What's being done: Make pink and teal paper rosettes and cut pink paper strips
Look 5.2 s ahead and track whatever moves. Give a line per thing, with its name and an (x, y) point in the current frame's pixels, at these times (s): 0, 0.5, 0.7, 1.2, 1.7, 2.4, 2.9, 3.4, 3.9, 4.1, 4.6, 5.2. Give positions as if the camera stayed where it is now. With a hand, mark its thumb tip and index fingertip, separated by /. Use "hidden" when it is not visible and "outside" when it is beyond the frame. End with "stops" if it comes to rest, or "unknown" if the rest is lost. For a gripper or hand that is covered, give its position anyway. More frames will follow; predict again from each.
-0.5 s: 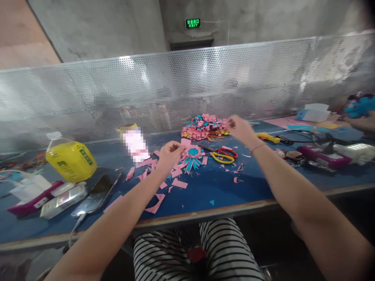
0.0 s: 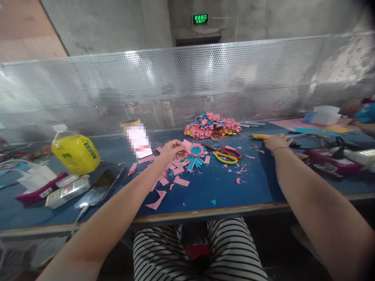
yellow hot glue gun: (263, 138) (253, 126) (239, 123) (216, 132) (214, 134) (213, 134) (213, 134) (216, 130) (211, 131) stops
small pink paper piece: (187, 145) (190, 146) (190, 148) (191, 150) (194, 152) (194, 153) (191, 149) (189, 148) (190, 149) (190, 150) (189, 148) (186, 147)
left hand: (187, 147)/(182, 147) (189, 149)/(186, 149) (189, 149)/(186, 150) (190, 153)/(188, 153) (191, 156)/(190, 155) (192, 156)/(190, 156) (190, 152)/(186, 151) (187, 149)/(182, 145) (189, 152)/(184, 146) (189, 152)/(184, 146) (188, 151)/(183, 145) (186, 149)/(180, 144)
right hand: (263, 140)/(266, 142) (257, 133)/(257, 130) (245, 130)/(242, 126) (219, 141)/(221, 131) (215, 140)/(219, 133) (217, 140)/(220, 136) (218, 140)/(220, 137) (214, 138)/(220, 128) (211, 139)/(217, 131) (211, 140)/(216, 133) (213, 139)/(216, 136) (214, 140)/(216, 137)

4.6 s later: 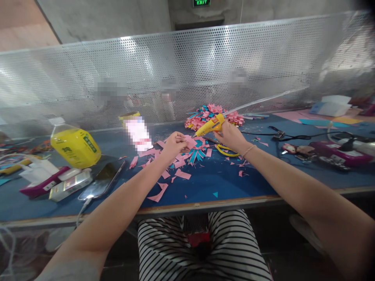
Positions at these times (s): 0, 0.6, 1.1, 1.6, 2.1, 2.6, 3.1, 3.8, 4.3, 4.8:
yellow hot glue gun: (212, 125) (211, 126) (225, 121) (240, 135) (250, 137) stops
pink and teal paper rosette: (197, 148) (197, 148) (197, 148) (197, 148) (197, 148) (197, 148) (196, 149) (185, 143) stops
small pink paper piece: (190, 141) (187, 140) (188, 138) (192, 137) (197, 138) (206, 134) (203, 136) (211, 128) (206, 134) (203, 134)
left hand: (189, 144)/(184, 138) (187, 142)/(181, 137) (187, 140)/(181, 136) (191, 139)/(185, 138) (197, 143)/(188, 141) (192, 147)/(185, 148) (190, 151)/(186, 146) (182, 140)/(175, 135) (183, 140)/(177, 135) (186, 141)/(177, 135)
right hand: (214, 132)/(218, 128) (216, 133)/(218, 130) (223, 129)/(231, 121) (234, 133)/(240, 130) (196, 143)/(199, 146) (206, 136)/(207, 139) (200, 138)/(202, 140) (209, 130)/(211, 129) (204, 136)/(206, 133) (203, 138)/(204, 134)

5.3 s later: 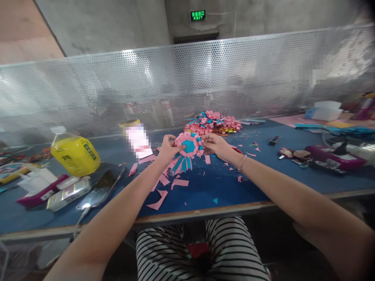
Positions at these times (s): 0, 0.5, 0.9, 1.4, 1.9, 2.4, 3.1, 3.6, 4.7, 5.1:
pink and teal paper rosette: (187, 150) (188, 146) (190, 142) (186, 139) (186, 139) (188, 141) (191, 143) (191, 146) stops
left hand: (186, 147)/(175, 139) (186, 146)/(179, 138) (186, 146)/(177, 140) (178, 144)/(177, 148) (181, 145)/(179, 151) (178, 147)/(179, 151) (187, 146)/(178, 142) (187, 144)/(182, 139) (188, 146)/(181, 143) (187, 145)/(180, 144)
right hand: (201, 144)/(202, 141) (202, 145)/(202, 140) (200, 148)/(206, 143) (206, 146)/(205, 147) (206, 149)/(200, 148) (207, 150)/(199, 149) (202, 146)/(201, 138) (205, 138)/(202, 141) stops

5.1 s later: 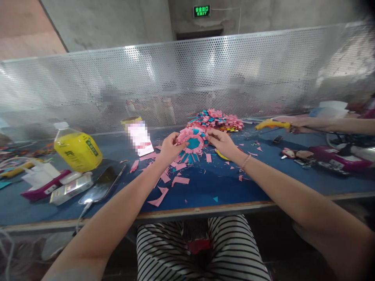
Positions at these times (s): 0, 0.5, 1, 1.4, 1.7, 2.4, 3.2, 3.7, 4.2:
pink and teal paper rosette: (192, 144) (188, 136) (189, 139) (189, 138) (189, 139) (189, 139) (194, 144) stops
left hand: (188, 143)/(181, 142) (179, 141)/(183, 146) (180, 144)/(185, 147) (182, 143)/(185, 148) (182, 144)/(186, 148) (179, 143)/(185, 147) (185, 147)/(187, 150) (184, 147)/(189, 148) (186, 145)/(189, 144)
right hand: (205, 137)/(205, 140) (208, 143)/(205, 137) (208, 145)/(202, 144) (207, 145)/(201, 144) (208, 144)/(202, 145) (209, 144)/(203, 144) (203, 141)/(203, 141) (202, 148)/(202, 148) (208, 139)/(209, 142)

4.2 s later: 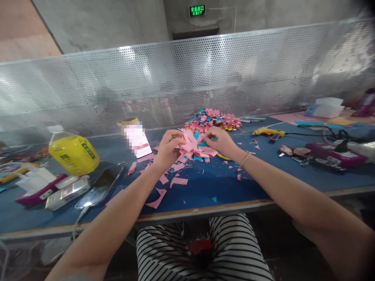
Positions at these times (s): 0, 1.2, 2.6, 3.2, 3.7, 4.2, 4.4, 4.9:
pink and teal paper rosette: (193, 145) (201, 158) (196, 151) (195, 147) (197, 148) (192, 140) (189, 139) (189, 140)
right hand: (206, 139)/(206, 142) (202, 140)/(205, 143) (205, 149)/(204, 149) (205, 147)/(217, 152) (205, 134)/(213, 142) (209, 132)/(212, 138) (203, 140)/(204, 143) (203, 142)/(205, 144)

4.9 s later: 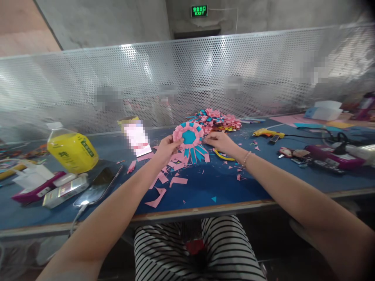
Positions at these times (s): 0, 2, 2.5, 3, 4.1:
left hand: (186, 139)/(176, 143) (180, 139)/(175, 139) (179, 138)/(174, 140) (175, 137)/(178, 141) (170, 158)/(174, 154)

